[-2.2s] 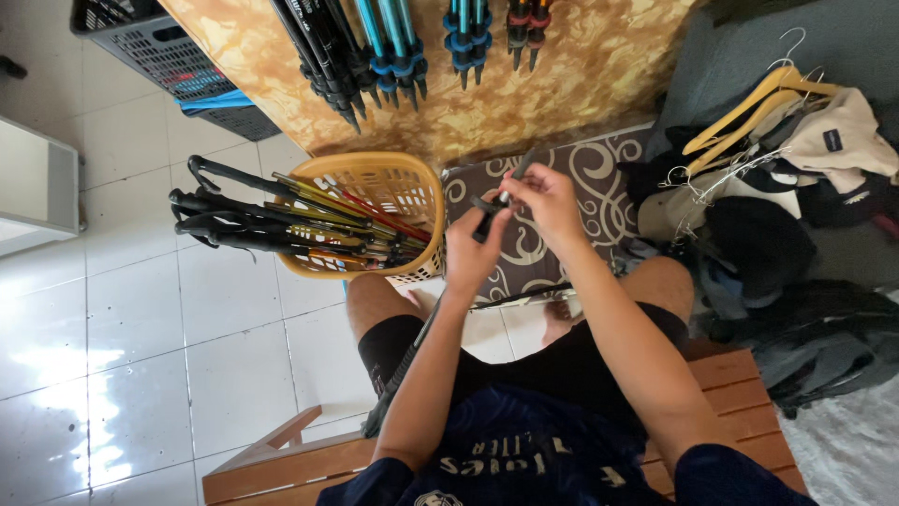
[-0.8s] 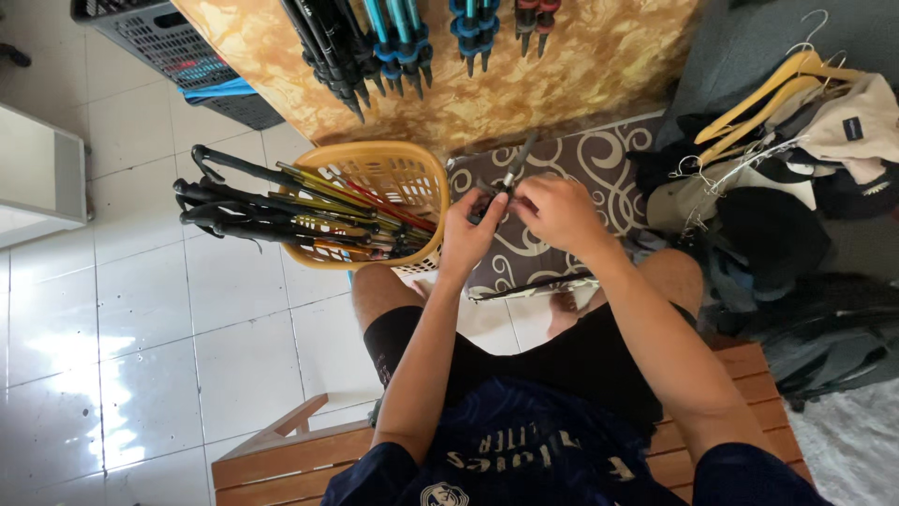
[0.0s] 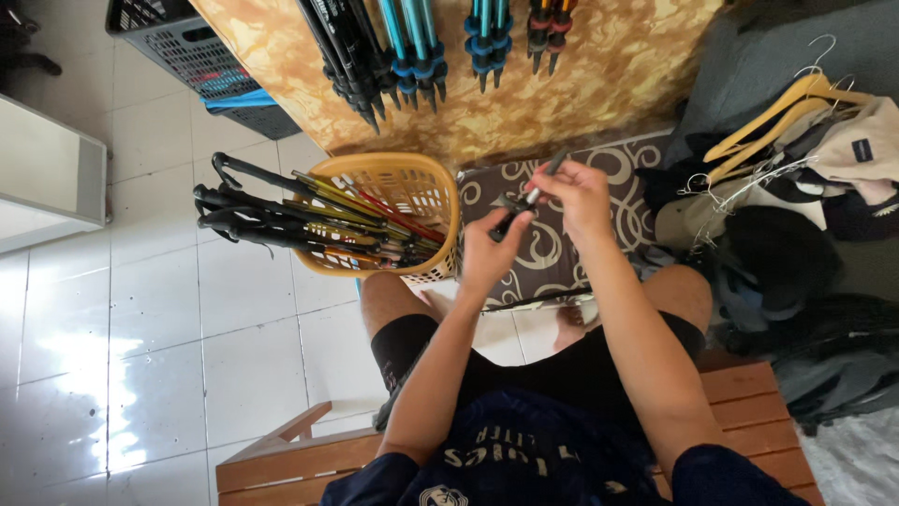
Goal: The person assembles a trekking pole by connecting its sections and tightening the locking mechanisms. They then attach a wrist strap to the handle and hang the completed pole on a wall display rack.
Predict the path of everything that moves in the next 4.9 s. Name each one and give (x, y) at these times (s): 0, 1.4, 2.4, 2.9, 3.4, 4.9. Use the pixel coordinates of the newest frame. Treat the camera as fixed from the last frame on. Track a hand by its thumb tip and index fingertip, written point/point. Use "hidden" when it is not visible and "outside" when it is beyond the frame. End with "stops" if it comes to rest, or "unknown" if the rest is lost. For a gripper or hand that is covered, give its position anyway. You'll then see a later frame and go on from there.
black and silver trekking pole: (501, 228) (496, 230) (502, 234) (496, 233) (501, 233) (510, 264)
left hand: (530, 216)/(524, 231) (520, 213)/(518, 234) (528, 214)/(519, 240) (520, 216)/(515, 244) (516, 219)/(515, 239) (531, 254)/(524, 279)
right hand: (533, 176)/(537, 168) (519, 194)/(521, 181) (527, 173)/(528, 173) (526, 186)/(525, 177) (530, 193)/(531, 165) (551, 244)/(545, 230)

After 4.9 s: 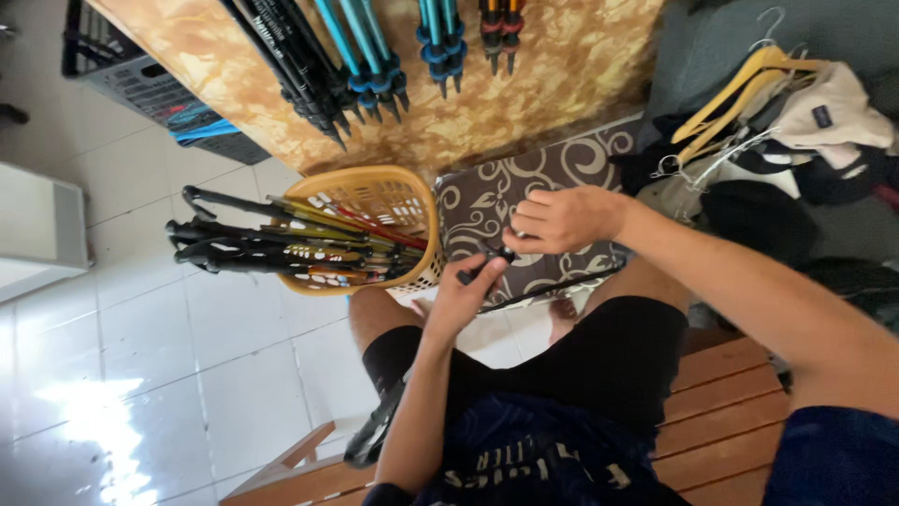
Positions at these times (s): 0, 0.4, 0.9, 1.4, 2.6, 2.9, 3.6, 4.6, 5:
left hand: (500, 258)/(497, 284) (500, 243)/(500, 271) (507, 259)/(508, 284) (489, 242)/(498, 264) (502, 251)/(498, 272) (513, 259)/(496, 283) (494, 242)/(497, 265) (509, 259)/(510, 277) (492, 245)/(493, 274)
right hand: (517, 247)/(511, 234) (516, 220)/(502, 215) (530, 244)/(535, 230) (517, 234)/(491, 227) (518, 244)/(528, 218) (519, 246)/(538, 224) (520, 229)/(504, 213) (537, 245)/(524, 232) (503, 211)/(518, 172)

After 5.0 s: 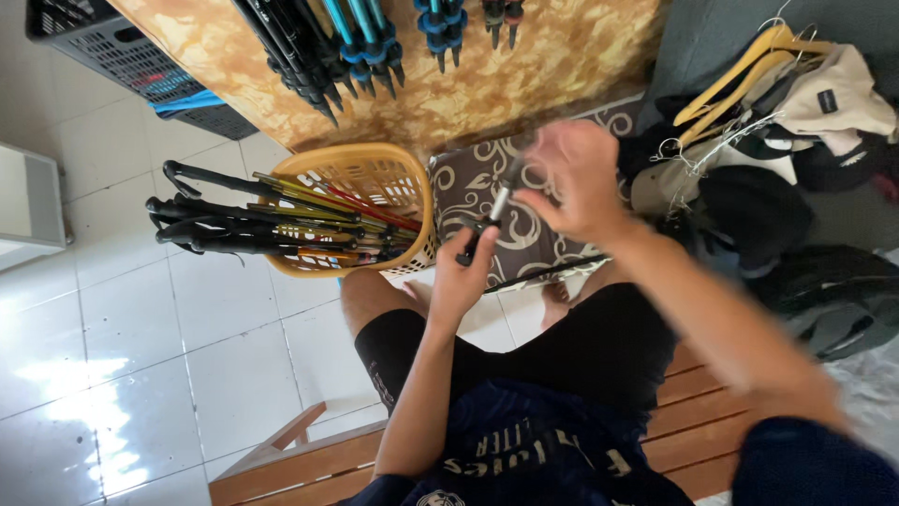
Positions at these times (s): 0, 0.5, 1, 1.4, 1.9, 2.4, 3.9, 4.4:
black and silver trekking pole: (472, 246) (469, 246) (468, 243) (466, 245) (475, 257) (494, 252) (471, 220) (479, 234)
left hand: (492, 230)/(492, 260) (491, 229)/(486, 255) (485, 225)/(477, 252) (490, 224)/(489, 252) (502, 241)/(502, 263) (519, 227)/(504, 251) (478, 196)/(495, 184) (474, 207)/(472, 191)
right hand: (505, 195)/(521, 154) (498, 184)/(495, 177) (490, 185)/(504, 181) (505, 189)/(483, 177) (512, 221)/(503, 215) (515, 215)/(512, 207) (499, 78)/(491, 84) (491, 154)/(506, 141)

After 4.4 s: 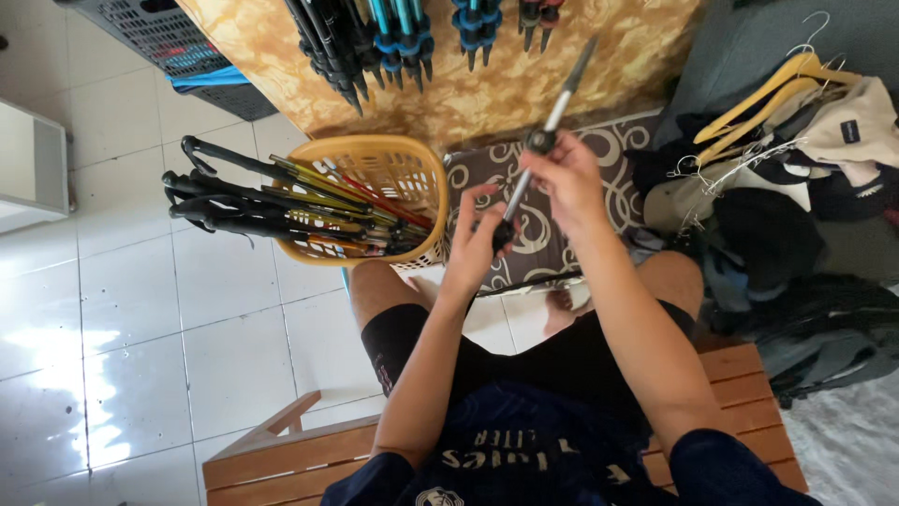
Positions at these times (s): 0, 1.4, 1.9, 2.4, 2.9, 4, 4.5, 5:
left hand: (500, 207)/(498, 190) (523, 238)/(501, 215) (504, 240)/(500, 215) (498, 226)/(493, 208) (502, 232)/(492, 208) (509, 234)/(501, 211) stops
right hand: (521, 155)/(537, 143) (509, 192)/(522, 198) (521, 194)/(519, 189) (510, 236)/(513, 227) (512, 237)/(512, 233) (521, 192)/(521, 179) (524, 192)/(524, 182) (517, 194)/(518, 186)

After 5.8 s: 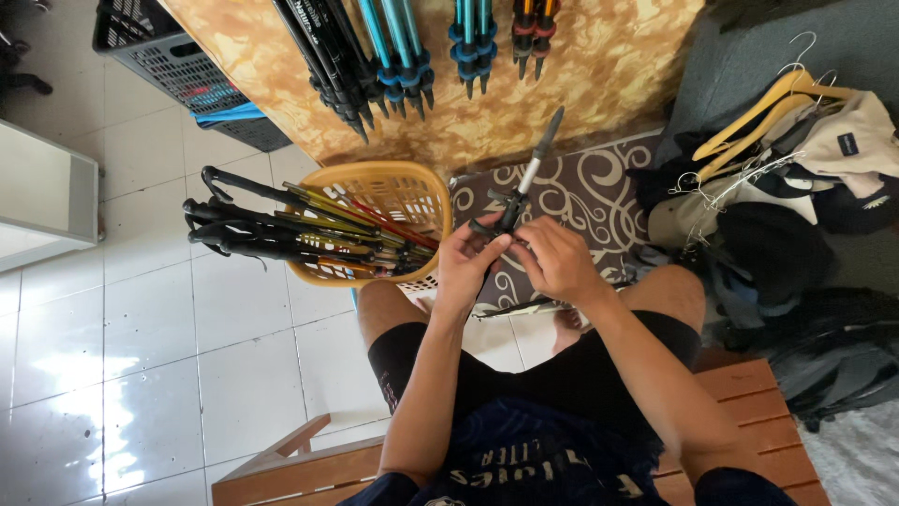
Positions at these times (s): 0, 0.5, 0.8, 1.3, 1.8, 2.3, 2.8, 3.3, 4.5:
black and silver trekking pole: (493, 242) (495, 241) (493, 240) (487, 224) (489, 219) (491, 238) (489, 249) (495, 252) (499, 255)
left hand: (507, 242)/(496, 216) (506, 242)/(496, 219) (501, 240)/(493, 221) (502, 212)/(493, 191) (499, 195)/(490, 177) (501, 220)/(492, 203) (489, 229)/(488, 212) (501, 237)/(498, 218) (509, 248)/(507, 244)
right hand: (510, 243)/(511, 236) (509, 247)/(513, 240) (506, 250)/(508, 241) (508, 222)/(513, 218) (507, 206)/(508, 197) (507, 231)/(510, 224) (502, 242)/(507, 237) (509, 247)/(515, 248) (536, 158)/(537, 159)

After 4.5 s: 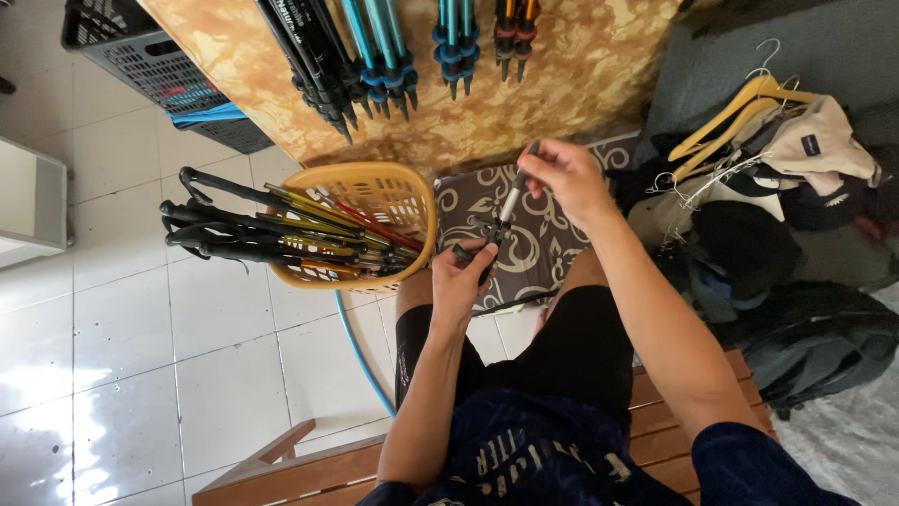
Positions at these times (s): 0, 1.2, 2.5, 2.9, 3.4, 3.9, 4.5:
black and silver trekking pole: (485, 256) (475, 250) (474, 255) (478, 263) (471, 257) (463, 251) (461, 250)
left hand: (494, 249)/(492, 245) (490, 236)/(489, 250) (491, 242)/(491, 252) (491, 245)/(491, 256) (495, 246)/(492, 262) (482, 241)/(481, 254) (480, 237)/(477, 242)
right hand: (520, 160)/(521, 162) (492, 204)/(491, 197) (491, 210)/(490, 201) (506, 212)/(496, 199) (494, 205)/(494, 199) (492, 236)/(491, 228) (491, 244)/(490, 244)

